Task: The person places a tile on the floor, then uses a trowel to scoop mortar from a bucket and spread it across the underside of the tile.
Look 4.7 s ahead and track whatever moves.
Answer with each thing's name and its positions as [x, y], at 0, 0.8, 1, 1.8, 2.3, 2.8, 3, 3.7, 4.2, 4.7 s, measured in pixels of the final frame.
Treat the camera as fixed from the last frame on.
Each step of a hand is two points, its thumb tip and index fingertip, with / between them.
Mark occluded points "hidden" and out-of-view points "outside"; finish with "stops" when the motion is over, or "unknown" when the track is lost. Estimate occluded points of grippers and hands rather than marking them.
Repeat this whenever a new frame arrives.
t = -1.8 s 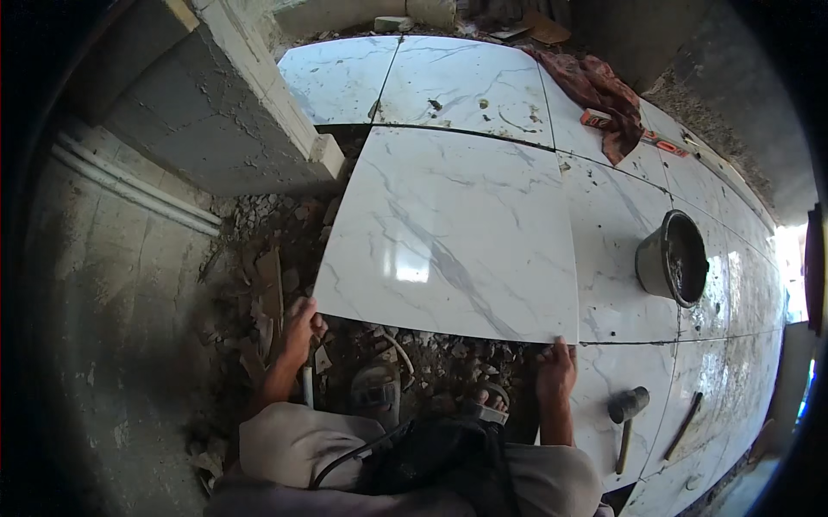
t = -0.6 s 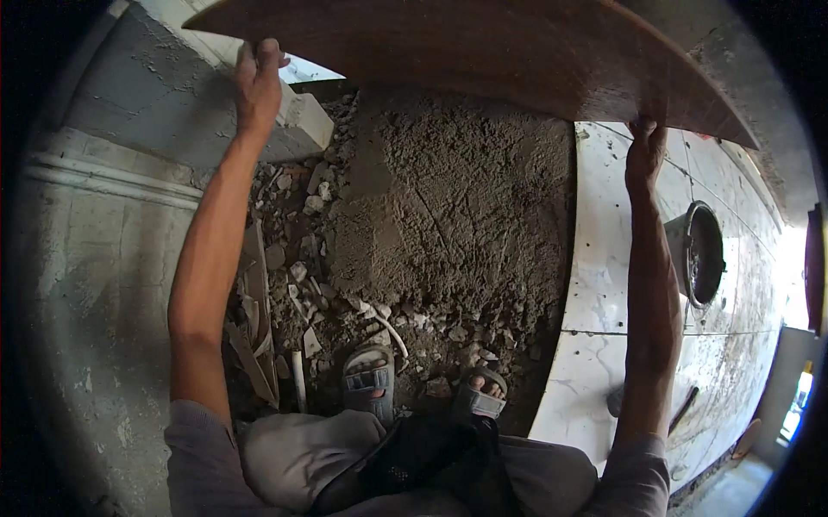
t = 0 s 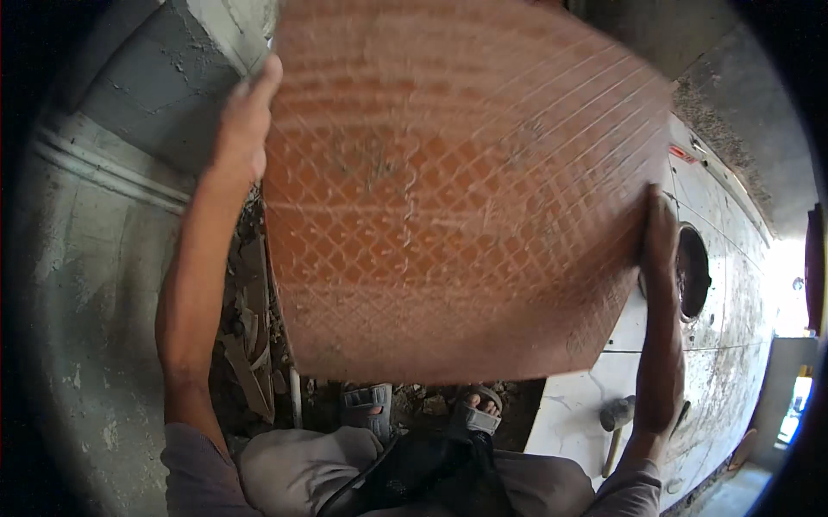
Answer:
large marble-look tile with terracotta back: [453, 200] [442, 249] [439, 244] [433, 249] stops
mortar-crusted bucket with wire handle: hidden [622, 514] [622, 514] outside outside outside outside [674, 446] [737, 328] [737, 289]
left hand: [279, 53]/[276, 65] [336, 162]/[318, 173] [336, 159]/[321, 168] [312, 156]/[307, 163] [303, 165]/[290, 158] [331, 167]/[319, 156] [354, 180]/[342, 169] [617, 318]/[606, 320] [660, 277]/[676, 286] [663, 252]/[683, 264]
right hand: [659, 187]/[645, 198] [556, 237]/[555, 250] [554, 243]/[557, 253] outside outside outside outside [734, 480]/[733, 480] [773, 266]/[772, 259] [771, 240]/[771, 237]

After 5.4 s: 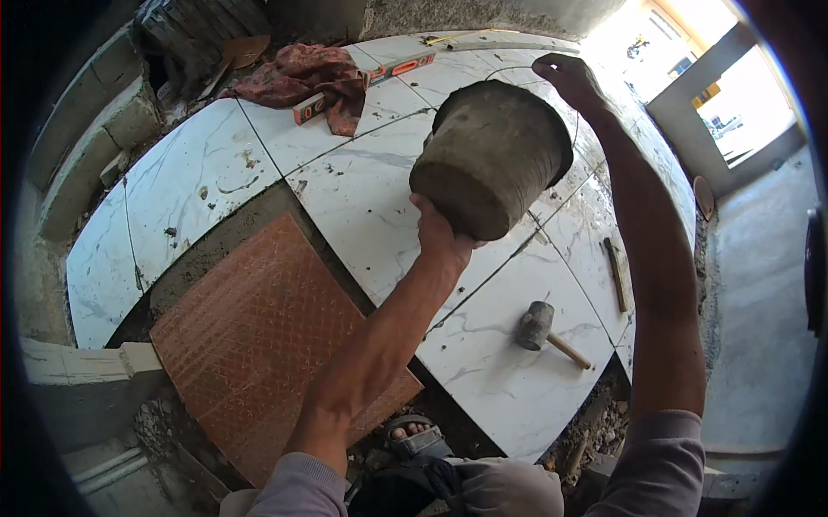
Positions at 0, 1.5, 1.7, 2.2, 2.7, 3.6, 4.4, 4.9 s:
mortar-crusted bucket with wire handle: [492, 162] [276, 458] [217, 457] [232, 451] [205, 438] [213, 492] [179, 505] [205, 489]
dark-rimmed water bucket: [468, 172] [468, 172] [470, 169] [476, 168] [512, 158] [542, 166] stops
wooden-handled trowel: [577, 452] hidden hidden hidden hidden hidden [582, 445] [602, 395]
left hand: [411, 195]/[442, 188] outside [139, 516]/outside [136, 489]/[153, 501] [139, 489]/[157, 506] unknown
right hand: [533, 66]/[534, 64] [468, 183]/[475, 144] [497, 214]/[497, 180] [501, 118]/[528, 121] [553, 98]/[569, 113] [563, 349]/[566, 321] [576, 459]/[588, 448] [572, 426]/[589, 417]

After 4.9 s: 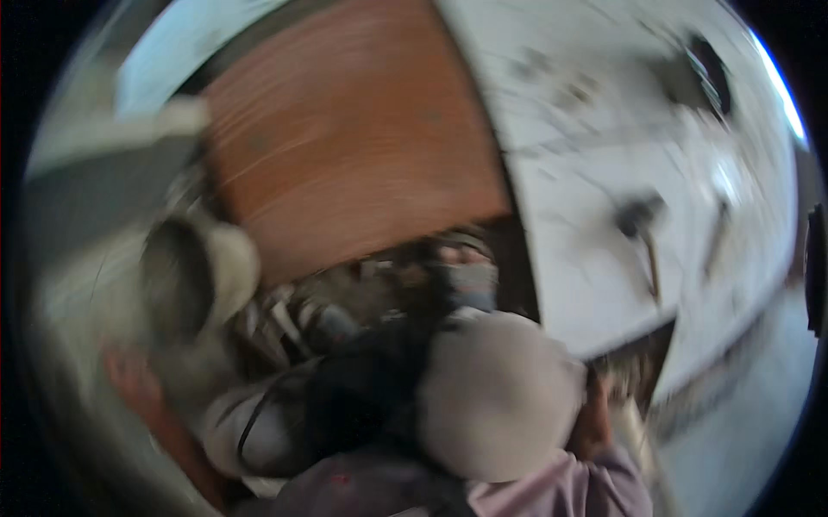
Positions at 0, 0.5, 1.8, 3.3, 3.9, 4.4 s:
mortar-crusted bucket with wire handle: [197, 278] [186, 344] [232, 327] [213, 324] [210, 324] [210, 318]
wooden-handled trowel: [653, 338] [710, 277] [187, 343] [209, 316] [230, 325] [207, 297]
left hand: [133, 354]/[122, 340] [143, 379]/[158, 396] [207, 374]/[217, 374] [181, 359]/[195, 343] stops
right hand: [598, 352]/[617, 354] [626, 242]/[640, 237] [206, 320]/[191, 318] [213, 297]/[201, 300] [233, 308]/[226, 305] [213, 268]/[201, 267]

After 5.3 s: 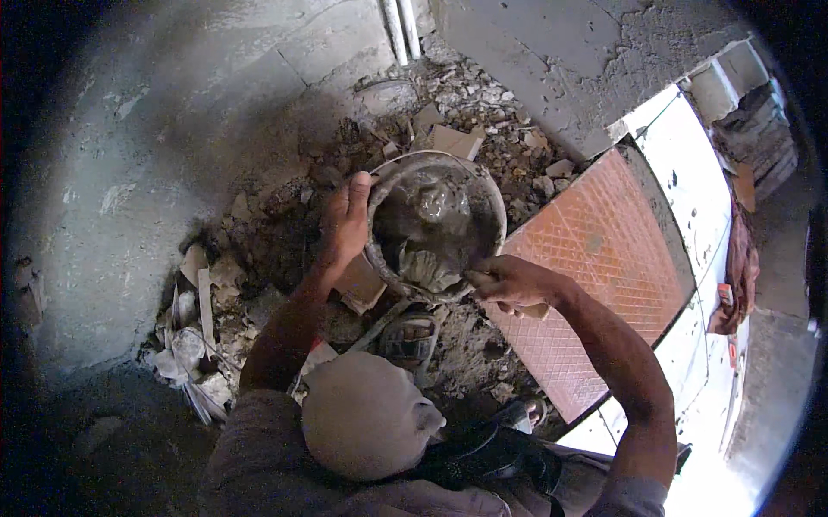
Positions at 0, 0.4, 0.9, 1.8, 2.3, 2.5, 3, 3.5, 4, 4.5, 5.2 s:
mortar-crusted bucket with wire handle: [435, 227] [420, 216] [391, 202] [447, 227] [452, 223] [448, 224] [454, 221] [451, 224] [454, 225] [449, 226] [443, 233]
wooden-handled trowel: [442, 273] [514, 274] [622, 292] [488, 191] [476, 227] [472, 230] [429, 234] [476, 187] [470, 233] [476, 240] [452, 271]
left hand: [363, 175]/[372, 180] [330, 172]/[332, 167] [333, 162]/[330, 142] [392, 169]/[384, 174] [393, 163]/[395, 173] [388, 166]/[389, 170] [396, 167]/[396, 167] [391, 171]/[388, 177] [395, 170]/[394, 176] [391, 172]/[393, 180] [382, 171]/[386, 180]
right hand: [481, 298]/[483, 292] [550, 320]/[537, 298] [620, 341]/[624, 325] [518, 239]/[524, 222] [494, 275]/[497, 259] [513, 271]/[511, 259] [454, 279]/[451, 264] [501, 226]/[497, 205] [523, 264]/[526, 256] [511, 261]/[510, 256] [489, 288]/[489, 282]

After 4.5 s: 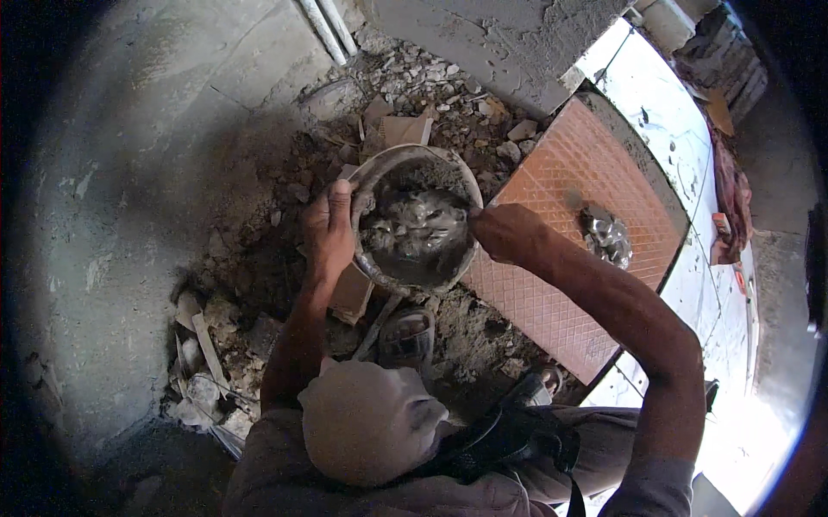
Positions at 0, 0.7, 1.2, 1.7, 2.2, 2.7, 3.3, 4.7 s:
mortar-crusted bucket with wire handle: [415, 220] [411, 227] [412, 230] [412, 222] [393, 213] [383, 209] [376, 207] [372, 206]
wooden-handled trowel: [450, 225] [433, 261] [430, 266] [434, 261] [589, 246] [617, 266] [613, 273] [649, 257]
left hand: [341, 181]/[350, 186] [334, 182]/[344, 187] [335, 180]/[346, 186] [325, 175]/[328, 176] [303, 165]/[313, 169] [296, 162]/[307, 165] [294, 159]/[302, 164] [288, 161]/[299, 166]
right hand: [490, 239]/[488, 233] [474, 270]/[473, 264] [474, 283]/[473, 280] [483, 290]/[474, 285] [606, 308]/[603, 289] [617, 323]/[625, 311] [626, 311]/[628, 306] [644, 287]/[638, 290]

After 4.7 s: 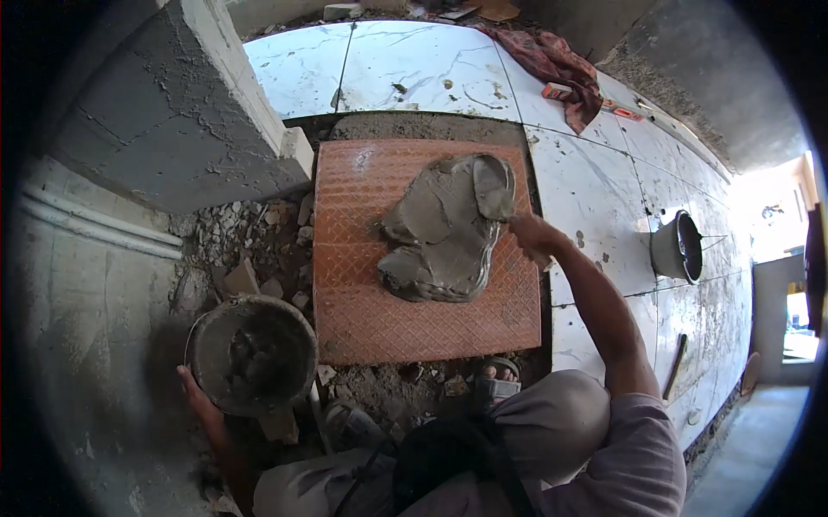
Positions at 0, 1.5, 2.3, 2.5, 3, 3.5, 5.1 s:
wooden-handled trowel: [494, 196] [457, 230] [451, 204] [473, 195] [425, 216] [407, 210] [443, 236]
right hand: [512, 225]/[512, 231] [485, 245]/[487, 238] [476, 232]/[482, 237] [476, 216]/[474, 232] [468, 236]/[462, 228] [439, 219]/[441, 210] [475, 263]/[472, 256]

